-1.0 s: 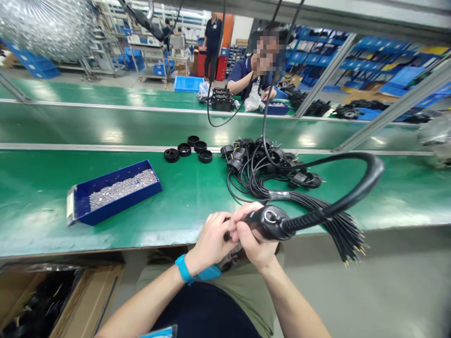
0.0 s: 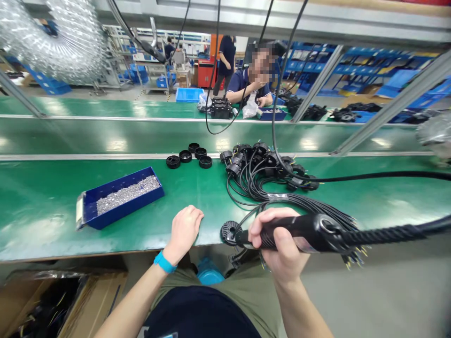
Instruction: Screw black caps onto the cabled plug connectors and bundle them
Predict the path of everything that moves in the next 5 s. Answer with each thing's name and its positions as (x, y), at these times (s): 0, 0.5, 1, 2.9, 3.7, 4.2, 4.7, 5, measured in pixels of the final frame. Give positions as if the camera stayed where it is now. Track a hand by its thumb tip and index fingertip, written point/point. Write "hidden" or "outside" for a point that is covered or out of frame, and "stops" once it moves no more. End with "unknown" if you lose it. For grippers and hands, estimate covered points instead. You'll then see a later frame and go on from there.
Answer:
black electric screwdriver: (300, 235) (288, 229) (286, 228) (247, 217) (341, 272) (299, 259) (322, 263) (338, 264)
left hand: (202, 215)/(202, 219) (228, 241)/(226, 246) (226, 240)/(222, 249) (236, 242)/(233, 222) (199, 213)/(194, 203) unknown
right hand: (274, 225)/(265, 220) (268, 221)/(258, 217) (261, 220)/(255, 217) (222, 212)/(230, 217) (317, 260)/(299, 249) (272, 249)/(272, 248) (293, 252)/(286, 251) (320, 252)/(301, 245)

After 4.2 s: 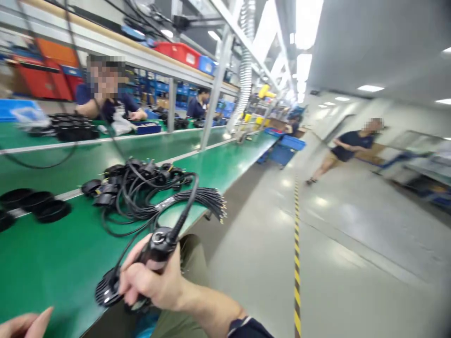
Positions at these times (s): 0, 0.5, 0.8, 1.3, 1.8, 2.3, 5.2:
black electric screwdriver: (154, 258) (158, 252) (156, 249) (136, 249) (129, 258) (132, 250) (96, 265)
round black cabled connector: (109, 289) (109, 289) (109, 289) (109, 289) (109, 289) (109, 289) (97, 303)
right hand: (119, 275)/(126, 270) (122, 268)/(128, 267) (139, 251)/(135, 252) (112, 255)/(111, 254) (82, 283)/(88, 271) (91, 270)/(96, 263) (35, 313)/(82, 277)

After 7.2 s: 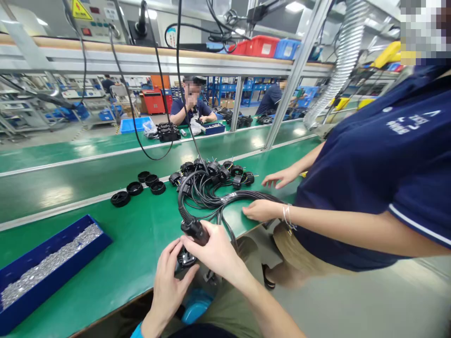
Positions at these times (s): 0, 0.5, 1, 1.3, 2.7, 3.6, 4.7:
black electric screwdriver: (193, 235) (220, 244) (214, 222) (207, 217) (207, 220) (184, 215) (186, 220)
round black cabled connector: (185, 262) (182, 251) (182, 251) (182, 251) (182, 251) (187, 255) (186, 258)
left hand: (192, 263)/(182, 242) (87, 227)/(88, 227) (77, 230)/(79, 233) (143, 250)/(149, 252) (186, 252)/(189, 253) (196, 254)/(196, 247) (198, 259)/(189, 251)
right hand: (182, 238)/(191, 241) (221, 242)/(206, 246) (208, 222)/(199, 222) (206, 211)/(194, 215) (190, 225)/(185, 218) (163, 218)/(179, 222) (167, 237)/(177, 230)

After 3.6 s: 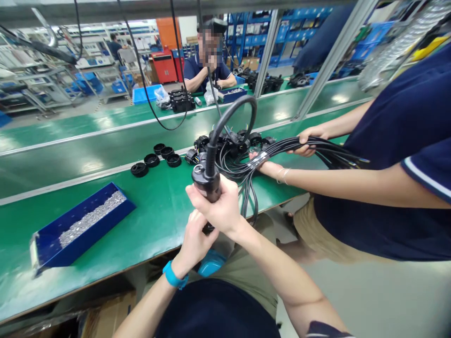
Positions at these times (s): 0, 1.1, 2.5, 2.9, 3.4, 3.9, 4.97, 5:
black electric screwdriver: (207, 188) (211, 193) (333, 282) (271, 266) (246, 241) (241, 246) (234, 225) (234, 226)
round black cabled connector: (208, 226) (207, 228) (208, 220) (206, 160) (190, 168) stops
round black cap: (140, 169) (140, 169) (140, 169) (140, 169) (140, 169) (139, 169) (202, 254) (202, 254)
left hand: (217, 227)/(217, 220) (218, 231)/(210, 223) (214, 222)/(207, 203) (195, 167)/(200, 157) (193, 181)/(194, 172) (151, 171)/(142, 166) (211, 278)/(212, 228) (211, 280)/(213, 229)
right hand: (185, 190)/(202, 194) (191, 209)/(200, 203) (325, 306)/(271, 257) (250, 266)/(252, 260) (240, 241)/(243, 235) (227, 240)/(227, 232) (216, 222)/(222, 219) (216, 222)/(222, 220)

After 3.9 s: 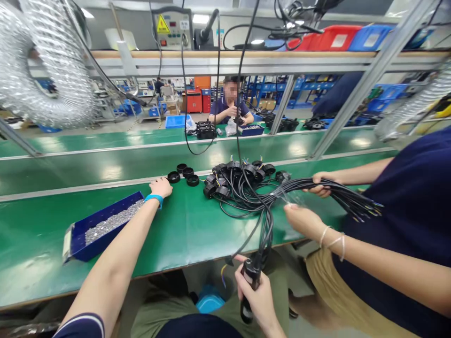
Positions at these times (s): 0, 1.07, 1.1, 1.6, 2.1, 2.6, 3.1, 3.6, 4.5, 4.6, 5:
black electric screwdriver: (250, 280) (245, 254) (245, 254) (248, 255) (252, 257) (257, 259) (259, 261) (289, 245) (268, 201) (268, 202) (252, 207)
round black cabled connector: hidden (217, 277) (217, 277) (218, 277) (220, 273) (224, 272) (230, 257) (233, 248) (230, 250) (228, 251) (220, 246)
round black cap: (162, 183) (209, 272) (209, 272) (212, 275) (214, 273) (217, 270) (224, 257) (233, 250) (230, 252) (228, 253) (219, 248)
left hand: (172, 186)/(165, 181) (216, 308)/(223, 253) (216, 310)/(223, 253) (217, 308)/(221, 249) (220, 303)/(221, 247) (223, 299)/(230, 251) (231, 275)/(237, 250) (227, 263)/(228, 244) (226, 264)/(227, 246) (224, 266)/(224, 248) (215, 264)/(212, 250)
right hand: (236, 270)/(235, 262) (228, 247)/(234, 246) (228, 247)/(234, 246) (229, 249)/(235, 250) (231, 254)/(238, 252) (237, 256)/(243, 254) (240, 256)/(243, 255) (273, 236)/(275, 236) (267, 206)/(268, 201) (266, 207)/(268, 202) (259, 213)/(249, 205)

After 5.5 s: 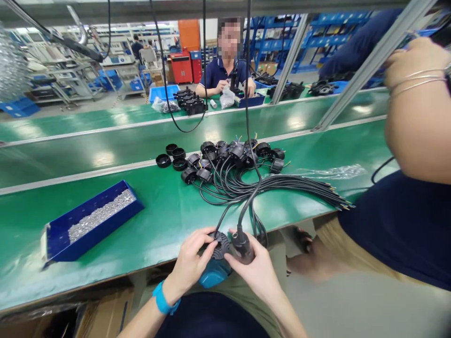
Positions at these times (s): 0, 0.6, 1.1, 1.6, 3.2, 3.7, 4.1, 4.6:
black electric screwdriver: (242, 247) (243, 260) (244, 261) (287, 260) (260, 215) (251, 217) stops
left hand: (214, 242)/(214, 245) (220, 241)/(224, 238) (224, 242)/(228, 241) (227, 239)/(229, 237) (128, 203)/(123, 206) unknown
right hand: (228, 253)/(230, 233) (223, 261)/(233, 233) (225, 260)/(234, 236) (258, 249)/(262, 235) (230, 211)/(233, 209) (224, 217)/(235, 220) (222, 220)/(233, 219) (219, 216)/(232, 215)

